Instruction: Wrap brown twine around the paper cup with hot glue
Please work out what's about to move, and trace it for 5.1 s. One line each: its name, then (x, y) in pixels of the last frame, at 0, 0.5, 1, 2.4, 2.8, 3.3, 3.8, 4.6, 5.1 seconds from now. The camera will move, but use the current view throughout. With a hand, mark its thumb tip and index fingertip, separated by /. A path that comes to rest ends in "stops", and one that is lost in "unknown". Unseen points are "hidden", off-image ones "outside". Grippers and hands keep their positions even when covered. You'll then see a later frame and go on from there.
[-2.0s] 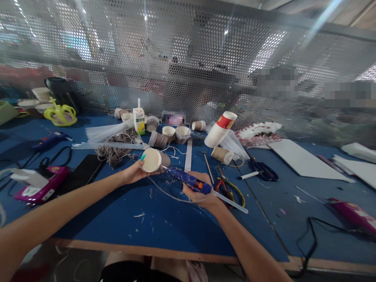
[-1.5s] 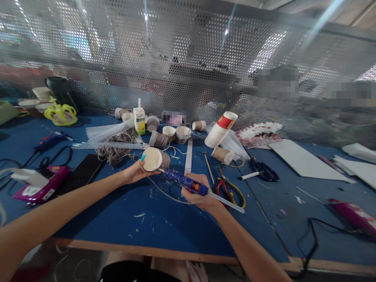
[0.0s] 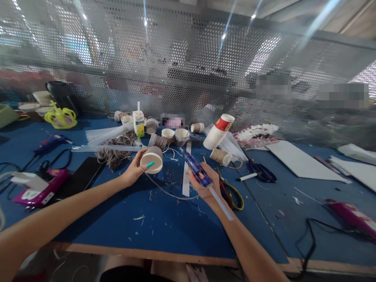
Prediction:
blue hot glue gun: (196, 168) (186, 169) stops
brown twine strand: (167, 193) (162, 190) (161, 187) (160, 186) (161, 188) (163, 190) stops
left hand: (149, 164)/(149, 151) (151, 166)/(140, 145) (153, 168)/(150, 150) (153, 169)/(154, 151) (156, 170)/(154, 152) (156, 168)/(154, 150) (156, 171)/(156, 153) stops
right hand: (190, 172)/(194, 175) (197, 177)/(195, 168) (175, 194)/(157, 184) (169, 196)/(154, 188) (175, 193)/(168, 191) (180, 187)/(179, 190) (176, 193)/(170, 193) (175, 196)/(165, 194) (179, 187)/(177, 190)

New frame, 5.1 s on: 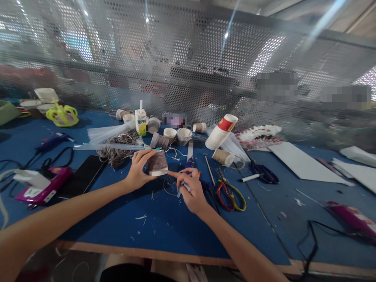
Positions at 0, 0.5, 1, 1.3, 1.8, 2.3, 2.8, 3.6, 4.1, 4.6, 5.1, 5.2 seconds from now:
twine-wrapped paper cup: (157, 163) (159, 163) (160, 164) (160, 164) (161, 165) (166, 176) (163, 168) (162, 165) (162, 166) (166, 174) (164, 169) (164, 169)
brown twine strand: (167, 189) (170, 186) (170, 187) (170, 187) (175, 176) hidden hidden (176, 180) (180, 170) hidden hidden hidden
left hand: (159, 171)/(157, 151) (157, 171)/(154, 150) (158, 172)/(155, 149) (159, 174)/(154, 148) (159, 179)/(154, 151) (160, 198)/(163, 159) (160, 179)/(160, 153) (156, 176)/(155, 151) (158, 178)/(154, 151) (160, 193)/(162, 156) (161, 183)/(161, 155) (160, 182)/(160, 155)
right hand: (182, 188)/(179, 190) (193, 181)/(190, 184) (184, 188)/(181, 191) (186, 184)/(184, 188) (189, 177)/(192, 165) (171, 189)/(180, 159) (178, 185)/(180, 164) (183, 181)/(182, 185) (196, 165)/(199, 163) (169, 188)/(181, 160) (179, 199)/(180, 193) (178, 198)/(176, 194)

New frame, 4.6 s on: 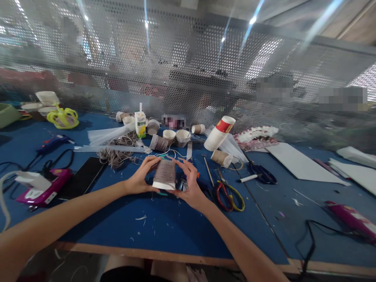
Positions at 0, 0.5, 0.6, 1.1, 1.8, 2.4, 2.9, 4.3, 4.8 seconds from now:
twine-wrapped paper cup: (165, 175) (164, 171) (163, 170) (161, 168) (161, 166) (160, 167) (161, 166) (157, 166) (156, 166)
left hand: (160, 194)/(161, 158) (160, 184)/(160, 156) (160, 183)/(159, 156) (158, 180)/(155, 155) (157, 181)/(154, 154) (156, 182)/(152, 156) (156, 181)/(151, 155) (156, 181)/(149, 156) (156, 181)/(148, 156)
right hand: (168, 189)/(180, 161) (178, 199)/(179, 193) (177, 199)/(176, 194) (192, 178)/(186, 183) (186, 190)/(177, 188) (203, 166)/(199, 174) (190, 189)/(173, 181) (196, 172)/(189, 189) (199, 176)/(194, 188)

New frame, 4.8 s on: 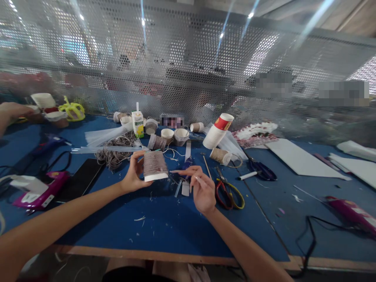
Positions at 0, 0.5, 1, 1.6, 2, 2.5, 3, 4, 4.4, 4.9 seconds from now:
twine-wrapped paper cup: (154, 166) (154, 168) (156, 173) (163, 176) (163, 178) (156, 161) (159, 165) (158, 163) (157, 163) (160, 173)
left hand: (154, 181)/(146, 156) (154, 186)/(145, 158) (154, 192)/(148, 161) (159, 195)/(157, 158) (161, 191)/(162, 160) (157, 172)/(150, 149) (159, 177)/(153, 153) (158, 174)/(152, 152) (156, 175)/(151, 153) (160, 190)/(156, 161)
right hand: (198, 175)/(192, 187) (191, 176)/(186, 195) (180, 182)/(186, 166) (169, 190)/(186, 177) (166, 188)/(182, 178) (172, 194)/(176, 191) (173, 194)/(175, 192) (176, 186)/(180, 188) (189, 178)/(189, 182) (165, 192)/(180, 181)

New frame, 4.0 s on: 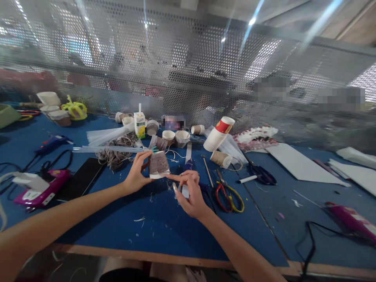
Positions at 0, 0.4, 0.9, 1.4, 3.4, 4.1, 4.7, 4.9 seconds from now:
twine-wrapped paper cup: (159, 164) (158, 164) (161, 174) (158, 168) (134, 153) (155, 162) stops
blue hot glue gun: (188, 168) (188, 168) (188, 168) (188, 168) (220, 157) (196, 168) (181, 184) (180, 183)
brown twine strand: (170, 183) (171, 183) hidden hidden (150, 180) (147, 182) (146, 185) (146, 186)
left hand: (158, 175)/(153, 153) (157, 176)/(151, 153) (160, 191)/(157, 162) (159, 179)/(153, 156) (134, 159)/(131, 145) (156, 174)/(151, 151) (156, 174)/(153, 154) (158, 174)/(154, 155)
right hand: (176, 188)/(180, 190) (189, 180)/(190, 184) (166, 194)/(180, 183) (166, 188)/(180, 182) (208, 153)/(214, 160) (188, 171)/(187, 181) (174, 187)/(179, 194) (175, 188)/(183, 194)

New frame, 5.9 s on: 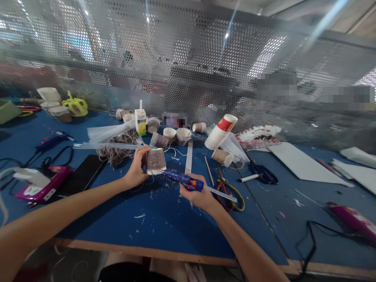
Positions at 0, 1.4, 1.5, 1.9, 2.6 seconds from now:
blue hot glue gun: (184, 180) (190, 178) (190, 178) (191, 177) (194, 178)
brown twine strand: (143, 184) (138, 187) (138, 188) (138, 189) (137, 191)
left hand: (158, 171)/(151, 150) (157, 173)/(147, 149) (157, 173)/(147, 149) (153, 173)/(148, 147) (145, 160)/(160, 158)

